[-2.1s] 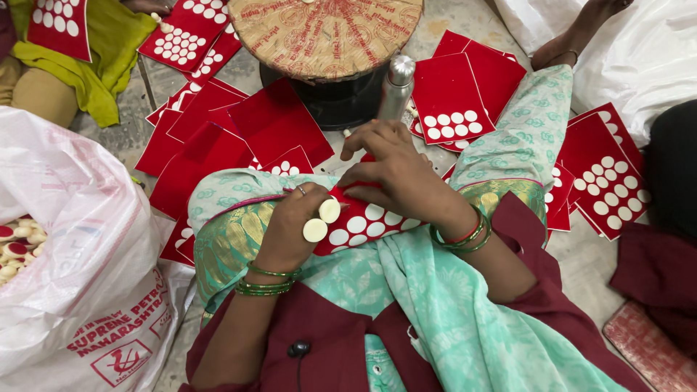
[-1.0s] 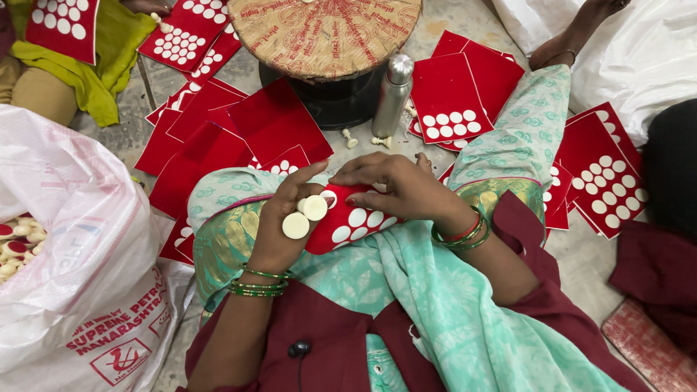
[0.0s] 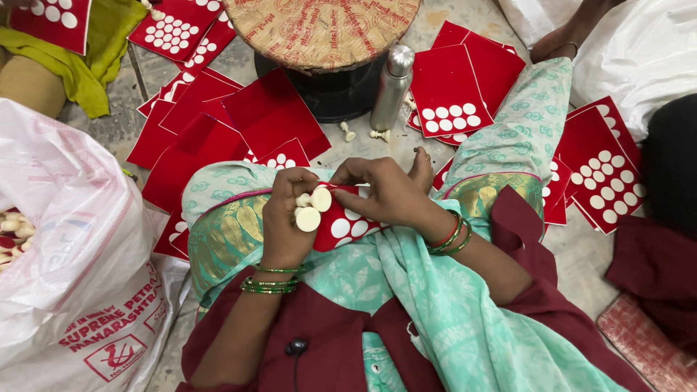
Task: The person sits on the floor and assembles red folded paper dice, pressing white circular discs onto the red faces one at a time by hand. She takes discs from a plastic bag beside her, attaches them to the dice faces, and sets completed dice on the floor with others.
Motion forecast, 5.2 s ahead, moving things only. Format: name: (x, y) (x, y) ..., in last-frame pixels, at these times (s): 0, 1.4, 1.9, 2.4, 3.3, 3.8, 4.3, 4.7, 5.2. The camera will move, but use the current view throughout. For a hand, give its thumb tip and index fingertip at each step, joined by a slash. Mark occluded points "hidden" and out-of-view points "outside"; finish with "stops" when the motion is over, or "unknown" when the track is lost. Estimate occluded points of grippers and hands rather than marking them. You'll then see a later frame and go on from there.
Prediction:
red felt sticker sheet: (346, 217) (366, 193) (367, 193) (353, 187) (355, 196) (345, 203) (346, 211) (348, 216) (357, 213)
left hand: (322, 201)/(311, 176) (337, 197)/(322, 191) (337, 196)/(323, 193) (326, 188)/(308, 188) (331, 195)/(315, 189) (328, 195)/(312, 188) (331, 197)/(316, 192) (334, 199)/(315, 196) (336, 204)/(321, 196)
right hand: (335, 195)/(334, 183) (331, 203)/(337, 202) (331, 205)/(337, 201) (363, 183)/(355, 165) (368, 156)/(366, 139) (344, 202)/(336, 168) (345, 200)/(340, 180) (345, 201)/(342, 185) (356, 185)/(351, 179)

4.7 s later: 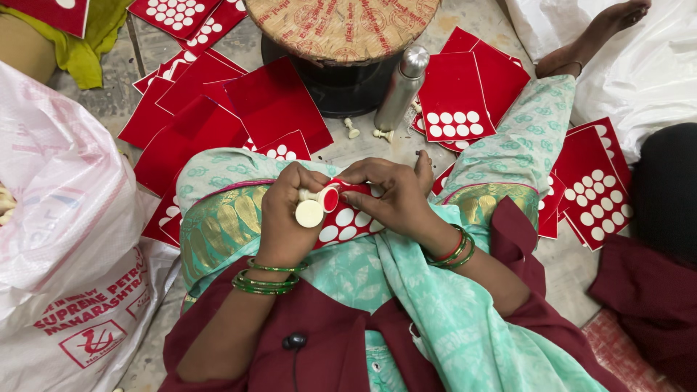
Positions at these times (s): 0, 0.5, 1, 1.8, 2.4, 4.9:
red felt sticker sheet: (348, 215) (358, 213) (361, 187) (361, 187) (367, 183) (331, 177)
red felt disc: hidden (341, 178) (330, 207) (324, 209) (312, 207) hidden
left hand: (336, 196)/(316, 192) (337, 201)/(322, 192) (344, 193)/(323, 183) (340, 197)/(322, 186) (327, 190)/(313, 183) (310, 174)/(279, 140)
right hand: (346, 199)/(344, 181) (360, 183)/(355, 177) (343, 216)/(346, 215) (343, 224)/(331, 216) (322, 250)/(309, 198) unknown

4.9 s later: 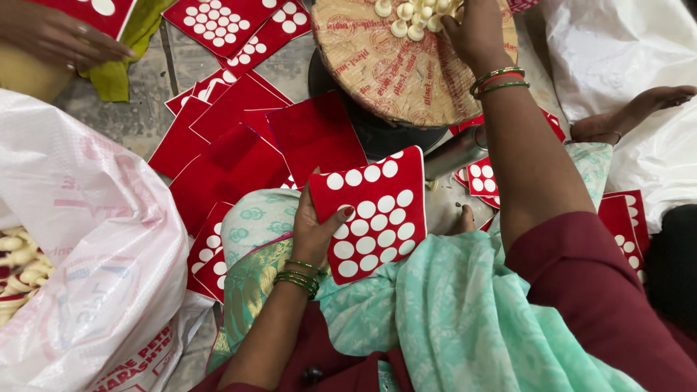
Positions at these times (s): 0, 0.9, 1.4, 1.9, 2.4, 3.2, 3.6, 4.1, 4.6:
red felt sticker sheet: (370, 215) (381, 208) (361, 213) (373, 242) (383, 224) (367, 266) (374, 247) (380, 233) (370, 231)
pair of cream chess pieces: hidden (330, 202) (284, 212) (282, 234) (296, 227) (305, 248) (314, 253) (323, 262) (321, 258)
red felt disc: hidden hidden hidden hidden hidden hidden (382, 217) (332, 252) (328, 248)
left hand: (351, 210)/(319, 170) (350, 215)/(342, 187) (306, 201)/(319, 193) (319, 225)/(310, 193) (324, 226)/(319, 208) (329, 241)/(323, 225) (324, 252)/(324, 228) (337, 262)/(336, 236) (331, 258)/(330, 230)

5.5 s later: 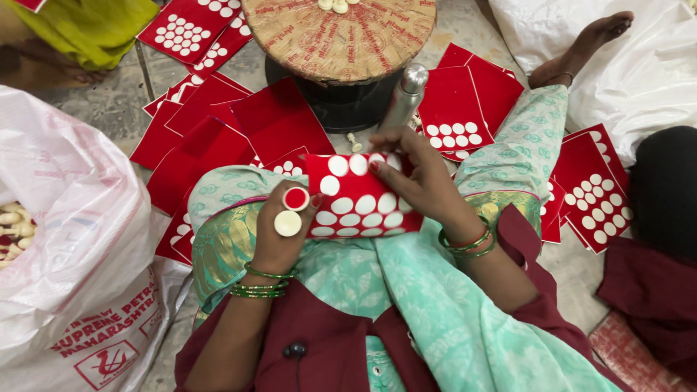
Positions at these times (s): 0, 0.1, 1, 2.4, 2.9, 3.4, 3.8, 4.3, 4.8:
red felt sticker sheet: (362, 196) (362, 199) (356, 208) (363, 215) (360, 194) (361, 194) (362, 201) (363, 199) (355, 197)
pair of cream chess pieces: (292, 211) (278, 208) (306, 215) (323, 224) (321, 214) (324, 214) (315, 210) (305, 212) (290, 222)
red felt disc: (295, 198) (278, 194) (312, 204) (327, 212) (324, 203) (327, 203) (317, 199) (308, 199) (296, 209)
red felt disc: hidden hidden hidden (356, 188) (323, 224) (323, 223) (314, 221) (302, 223) (284, 236)
left hand: (316, 198)/(307, 196) (309, 192)/(298, 187) (323, 205)/(306, 206) (330, 216)/(318, 207) (337, 212)/(317, 207) (335, 211)/(321, 203) (329, 207)/(314, 205) (324, 201)/(306, 205) (317, 202)/(293, 206)
right hand: (375, 168)/(379, 142) (374, 163)/(376, 150) (360, 175)/(363, 162) (364, 190)/(367, 183) (330, 239)/(335, 235) (330, 238)/(328, 232) (336, 243)/(324, 230) (321, 261)/(311, 203) (383, 163)/(380, 145)

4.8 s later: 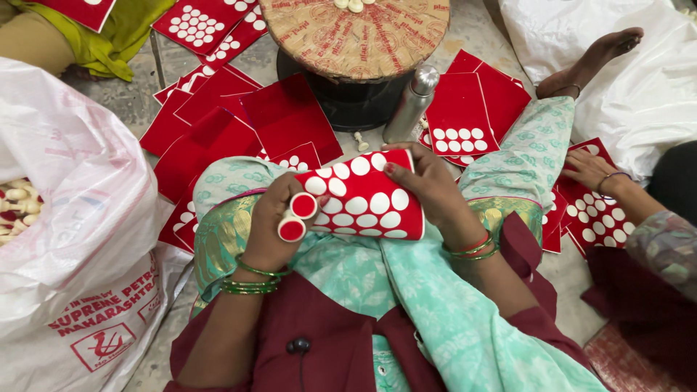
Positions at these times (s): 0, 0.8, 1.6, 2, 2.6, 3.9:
red felt sticker sheet: (362, 196) (361, 181) (342, 175) (345, 178) (344, 138) (357, 159)
pair of cream chess pieces: hidden hidden hidden (386, 8) (267, 158) (301, 195)
left hand: (325, 199)/(301, 201) (240, 150)/(224, 121) (309, 172)/(311, 165) (309, 168)/(315, 159) (274, 157)/(294, 149) (332, 190)/(322, 175)
right hand: (390, 165)/(388, 148) (392, 161)/(396, 146) (371, 3)/outside (389, 9)/outside (283, 189)/(280, 171) (373, 142)/(374, 125)

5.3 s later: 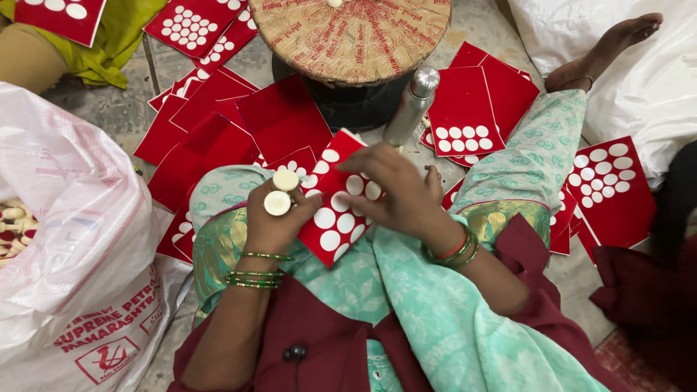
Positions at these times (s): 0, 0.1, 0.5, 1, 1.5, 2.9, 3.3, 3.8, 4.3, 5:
red felt sticker sheet: (342, 199) (340, 200) (343, 223) (350, 230) (363, 230) (371, 219) (366, 224) (386, 240) (366, 216) (345, 228)
pair of cream chess pieces: (281, 192) (283, 193) (292, 201) (307, 205) (325, 205) (342, 223) (331, 225) (349, 247) (309, 214) (304, 208)
red felt disc: hidden hidden hidden hidden hidden (351, 210) (341, 215) (361, 239) (319, 203) (310, 194)
left hand: (321, 203)/(305, 205) (320, 202)/(304, 205) (325, 205)/(310, 206) (334, 207)/(327, 196) (349, 209)/(340, 196) (359, 228)/(355, 212) (356, 231)/(352, 214) (370, 246)/(363, 234) (345, 221)/(340, 198) (344, 217)/(333, 210)
right hand: (346, 194)/(349, 166) (343, 211)/(338, 174) (346, 211)/(338, 189) (348, 211)/(345, 198) (367, 203)/(366, 199) (359, 224)/(367, 220) (363, 235)/(356, 222) (362, 201)/(363, 206) (391, 175)/(397, 156) (357, 222)/(352, 195)

